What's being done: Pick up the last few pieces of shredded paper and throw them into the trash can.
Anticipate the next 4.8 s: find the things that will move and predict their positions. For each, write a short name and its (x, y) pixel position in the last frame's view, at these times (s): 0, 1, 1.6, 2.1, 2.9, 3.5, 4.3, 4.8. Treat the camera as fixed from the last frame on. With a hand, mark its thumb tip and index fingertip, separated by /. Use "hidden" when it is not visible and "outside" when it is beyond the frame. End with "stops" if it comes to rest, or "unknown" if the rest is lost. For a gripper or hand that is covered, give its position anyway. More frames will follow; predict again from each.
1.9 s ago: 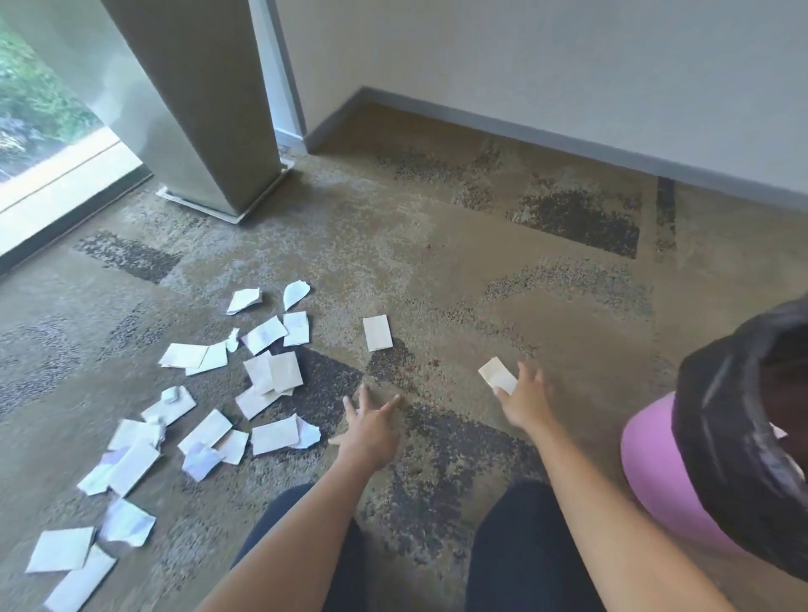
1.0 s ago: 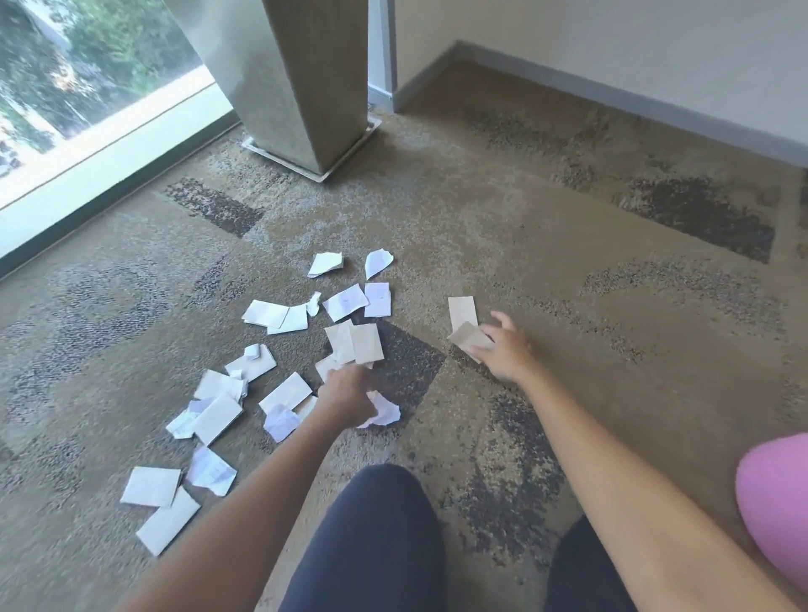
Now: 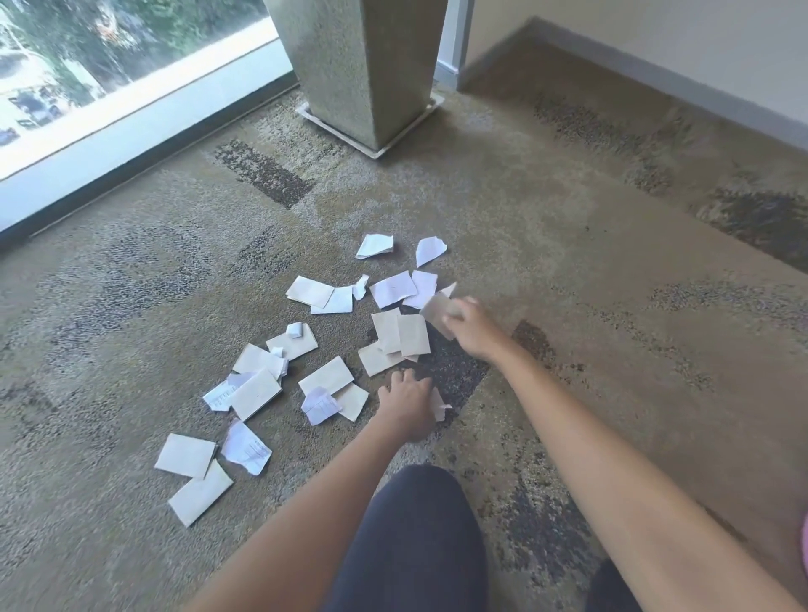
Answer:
bunch of tan paper scraps: (441, 312) (367, 379) (388, 385) (380, 355) (339, 377) (255, 421) (300, 392) (489, 324)
bunch of tan and white paper scraps: (427, 403) (302, 384) (311, 373) (320, 376) (238, 376) (117, 382) (187, 364) (397, 313)
left hand: (429, 412)/(426, 383) (341, 417)/(288, 331) (325, 397)/(297, 341) (320, 388)/(307, 347) (242, 365)/(232, 358) (128, 373)/(125, 369) (211, 357)/(206, 358) (427, 301)/(436, 303)
right hand: (445, 317)/(449, 309) (357, 402)/(352, 367) (384, 389)/(387, 359) (387, 354)/(367, 329) (334, 386)/(338, 364) (256, 414)/(257, 346) (297, 394)/(318, 372) (498, 331)/(506, 325)

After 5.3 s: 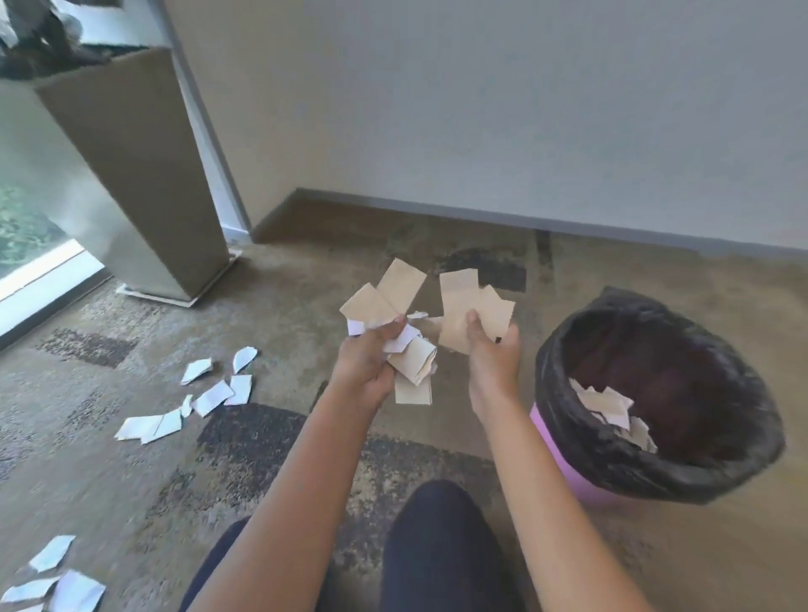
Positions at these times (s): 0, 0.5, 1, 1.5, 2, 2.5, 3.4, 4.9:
bunch of tan paper scraps: (473, 310) (670, 362) (643, 420) hidden hidden hidden hidden hidden
bunch of tan and white paper scraps: (394, 328) (621, 342) (630, 417) hidden hidden hidden hidden hidden
bunch of mostly white paper scraps: (53, 583) (53, 583) (53, 583) (53, 583) (53, 583) (53, 583) (49, 609) outside
left hand: (419, 322)/(420, 325) (632, 342)/(618, 331) (635, 345)/(631, 322) (425, 335)/(420, 330) (187, 461)/(178, 452) (89, 597)/(11, 584) (62, 610)/(44, 583) (2, 570)/outside
right hand: (481, 314)/(496, 313) (666, 371)/(692, 361) (684, 375)/(698, 358) (513, 313)/(512, 297) (308, 355)/(298, 348) (161, 457)/(151, 457) (73, 555)/(64, 550) (78, 610)/(73, 609)

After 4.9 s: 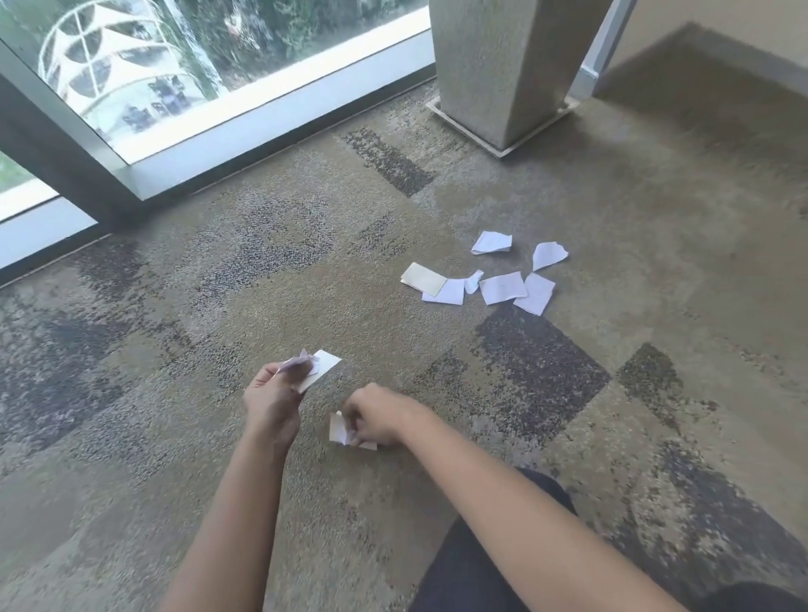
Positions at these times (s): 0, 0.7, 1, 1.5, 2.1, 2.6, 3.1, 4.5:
bunch of mostly white paper scraps: (311, 367) (442, 290) (464, 291) (456, 296) (553, 340) outside hidden hidden
left hand: (311, 365)/(294, 367) (437, 267)/(432, 276) (458, 295)/(437, 278) (449, 308)/(443, 302) (548, 349)/(526, 347) outside unknown
right hand: (356, 441)/(353, 437) (472, 290)/(485, 294) (461, 299)/(471, 300) (467, 309)/(474, 309) (559, 358)/(585, 372) outside unknown

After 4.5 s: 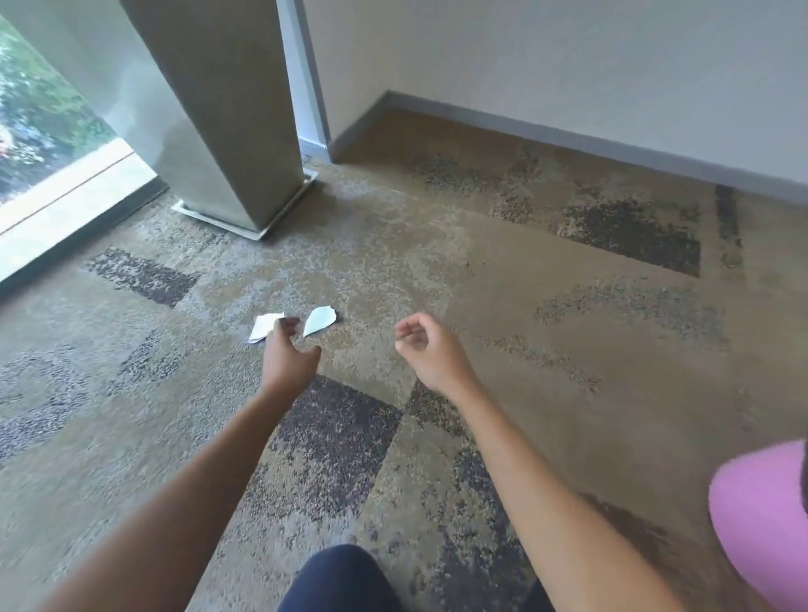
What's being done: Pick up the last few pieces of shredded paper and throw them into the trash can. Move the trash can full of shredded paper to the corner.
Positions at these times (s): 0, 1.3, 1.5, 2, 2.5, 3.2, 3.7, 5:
pink trash can with black liner: (763, 520) (763, 520) (763, 520) (763, 520) (763, 520) (763, 520) (763, 520) outside
pair of white paper scraps: (293, 323) (301, 340) (321, 358) (428, 354) outside hidden hidden hidden
left hand: (316, 346)/(299, 324) (282, 336)/(277, 342) (293, 350)/(291, 367) (426, 373)/(432, 369) (784, 450)/(754, 423) unknown
right hand: (390, 345)/(391, 329) (330, 342)/(322, 337) (333, 363)/(334, 365) (434, 372)/(427, 369) outside outside unknown

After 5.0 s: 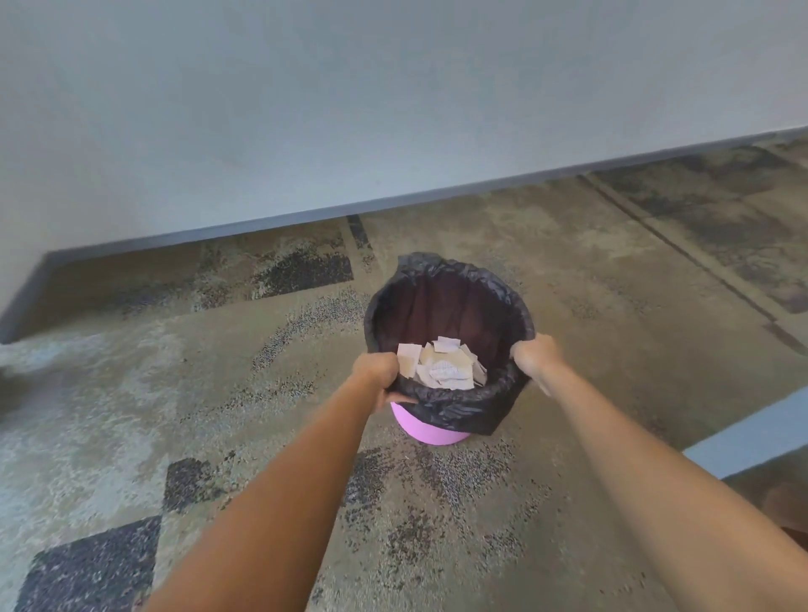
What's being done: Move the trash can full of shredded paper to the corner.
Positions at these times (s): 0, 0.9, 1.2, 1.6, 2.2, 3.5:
pink trash can with black liner: (448, 347) (336, 289) (226, 247) (116, 208) (72, 226) (49, 237)
left hand: (391, 372)/(396, 362) (181, 289)/(198, 286) outside/(28, 211) outside outside outside
right hand: (511, 353)/(511, 352) (412, 229)/(412, 244) (281, 143)/(291, 164) (140, 115)/(157, 135) (81, 171)/(100, 182) (55, 192)/(84, 192)

